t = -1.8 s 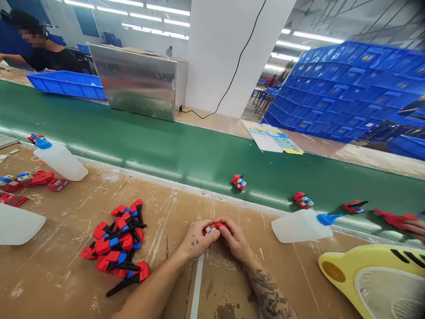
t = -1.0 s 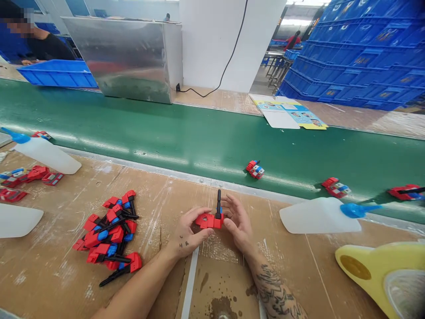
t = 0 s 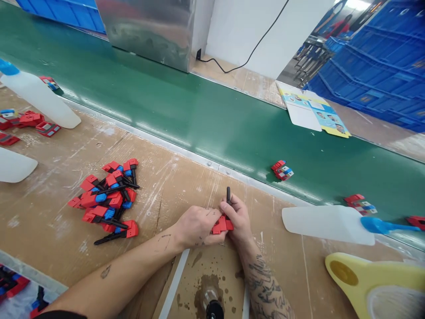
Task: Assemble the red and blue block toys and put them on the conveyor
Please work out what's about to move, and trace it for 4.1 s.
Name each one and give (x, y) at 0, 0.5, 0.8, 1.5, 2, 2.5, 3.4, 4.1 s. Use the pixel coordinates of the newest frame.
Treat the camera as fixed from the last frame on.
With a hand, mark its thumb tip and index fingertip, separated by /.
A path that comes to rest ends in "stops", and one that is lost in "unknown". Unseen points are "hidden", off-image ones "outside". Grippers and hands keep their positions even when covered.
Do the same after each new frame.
red and blue toy truck body: (218, 226) (221, 228) (218, 230) (218, 224) (219, 222) (217, 231) (213, 214) (213, 224)
left hand: (224, 230)/(216, 225) (225, 231)/(219, 226) (225, 234)/(217, 228) (219, 228)/(214, 225) (220, 225)/(216, 226) (225, 236)/(216, 231) (222, 212)/(215, 219) (222, 220)/(218, 226)
right hand: (221, 203)/(224, 209) (231, 203)/(232, 210) (223, 202)/(224, 210) (228, 198)/(228, 210) (231, 196)/(230, 210) (218, 201)/(221, 212) (223, 215)/(218, 197) (229, 212)/(221, 221)

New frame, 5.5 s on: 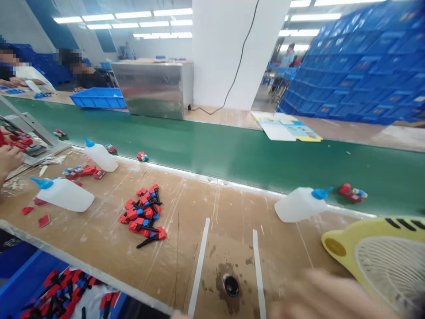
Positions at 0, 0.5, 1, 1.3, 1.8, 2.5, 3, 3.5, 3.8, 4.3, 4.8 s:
red and blue toy truck body: hidden (197, 315) (204, 300) (210, 316) (202, 284) (200, 288) (198, 284) (206, 288) (213, 294) (211, 293) (205, 283)
red toy arm with black cannon: hidden (258, 303) outside (276, 318) (257, 301) (242, 283) (243, 283) (248, 284) (241, 296) (229, 292) (224, 292)

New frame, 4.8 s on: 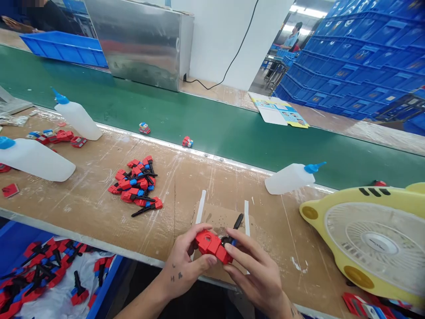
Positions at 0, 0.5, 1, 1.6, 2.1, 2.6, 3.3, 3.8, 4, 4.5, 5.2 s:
red and blue toy truck body: (207, 243) (197, 250) (207, 269) (200, 256) (202, 201) (209, 216) (200, 217) (198, 208) (196, 178) (199, 177) (200, 179)
red toy arm with black cannon: (226, 248) (220, 264) (233, 295) (222, 271) (224, 215) (225, 231) (213, 228) (207, 216) (209, 184) (210, 184) (211, 188)
red and blue toy truck body: (187, 142) (187, 142) (187, 142) (187, 142) (187, 142) (187, 142) (187, 142) (187, 142) (187, 142) (231, 145) (183, 163)
red and blue toy truck body: (144, 128) (144, 128) (144, 128) (144, 128) (144, 128) (144, 128) (144, 128) (144, 128) (144, 128) (144, 128) (179, 149)
left hand: (215, 259)/(211, 230) (219, 280)/(205, 229) (229, 312)/(221, 252) (217, 287)/(214, 240) (216, 223)/(210, 189) (234, 241)/(218, 197) (221, 237)/(214, 204) (212, 219)/(206, 186) (206, 181)/(201, 166) (208, 182)/(206, 170) (208, 186)/(208, 175)
right hand: (233, 262)/(225, 249) (229, 281)/(221, 282) outside/(218, 251) (227, 297)/(210, 243) (263, 234)/(254, 220) (230, 235)/(228, 230) (223, 235)/(219, 225) (212, 227)/(210, 212) (218, 190)/(222, 174) (225, 146)/(225, 142) (182, 172)/(176, 162)

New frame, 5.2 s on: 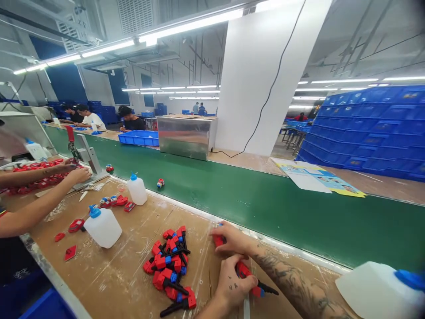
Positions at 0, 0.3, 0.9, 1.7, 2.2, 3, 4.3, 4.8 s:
red and blue toy truck body: (243, 270) (244, 275) (272, 224) (358, 255) stops
red toy arm with black cannon: (259, 289) (260, 296) (280, 229) (372, 262) stops
red and blue toy truck body: (218, 239) (221, 250) (221, 250) (221, 250) (231, 261) (290, 310) (277, 303) (274, 314)
red toy arm with black cannon: (183, 302) (183, 302) (183, 302) (183, 302) (198, 293) (216, 318) outside (256, 297)
red and blue toy truck body: (216, 226) (224, 236) (221, 230) stops
left hand: (253, 282)/(249, 263) (253, 283)/(251, 265) (274, 227)/(270, 214) outside/(179, 316) (199, 308)/(196, 289) outside/(221, 310) outside outside/(294, 300)
right hand: (218, 252)/(211, 237) (224, 247)/(218, 230) (295, 289)/(293, 296) (258, 277)/(253, 264) (233, 277)/(230, 262) outside/(308, 302) outside outside/(325, 318)

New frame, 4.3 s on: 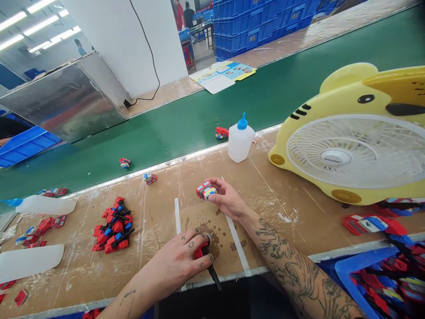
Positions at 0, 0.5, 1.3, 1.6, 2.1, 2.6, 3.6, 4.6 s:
red and blue toy truck body: (207, 191) (200, 195) hidden hidden (200, 130) stops
red toy arm with black cannon: (205, 255) (174, 198) (161, 133) (165, 140) (202, 124) stops
red and blue toy truck body: (150, 178) (150, 178) hidden hidden (151, 183) (183, 196) (200, 198) (202, 194)
red toy arm with black cannon: hidden hidden hidden hidden (96, 241) (109, 254) (168, 236) (204, 250)
left hand: (199, 258)/(211, 260) (187, 207)/(182, 192) (175, 145)/(170, 137) (177, 147)/(176, 142) (100, 241)/(104, 238) (114, 256)/(115, 247) (168, 247)/(176, 227) (200, 257)/(219, 255)
right hand: (208, 199)/(208, 184) (205, 201)/(203, 187) (182, 181)/(183, 174) (170, 185)/(172, 187) (151, 186)/(144, 183) (177, 209)/(176, 191) (202, 206)/(198, 188) (207, 200)/(205, 186)

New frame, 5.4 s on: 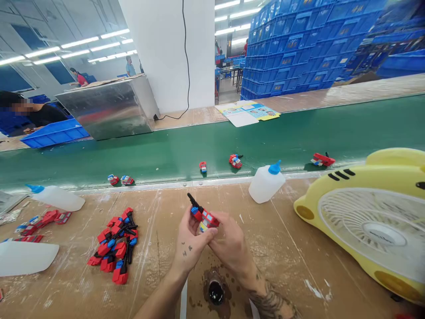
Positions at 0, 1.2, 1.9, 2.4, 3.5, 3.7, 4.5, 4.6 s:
red and blue toy truck body: (209, 222) (218, 164) stops
red toy arm with black cannon: (196, 210) (220, 160) stops
red and blue toy truck body: (203, 167) (219, 224) (217, 236) (220, 236) (232, 232) (231, 233) (213, 240) (212, 238)
red toy arm with black cannon: hidden hidden hidden (92, 251) outside (216, 310) (195, 231) (196, 229)
left hand: (214, 226)/(204, 211) (189, 182)/(181, 168) (108, 230)/(107, 226) (81, 259)/(93, 245) outside (207, 311)/(228, 318) (199, 242)/(196, 223) (200, 240)/(198, 222)
right hand: (205, 231)/(207, 214) (223, 233)/(221, 214) (223, 240)/(218, 221) (225, 240)/(218, 219) (228, 243)/(225, 219) (226, 247)/(225, 220) (210, 255)/(210, 225) (207, 252)/(208, 224)

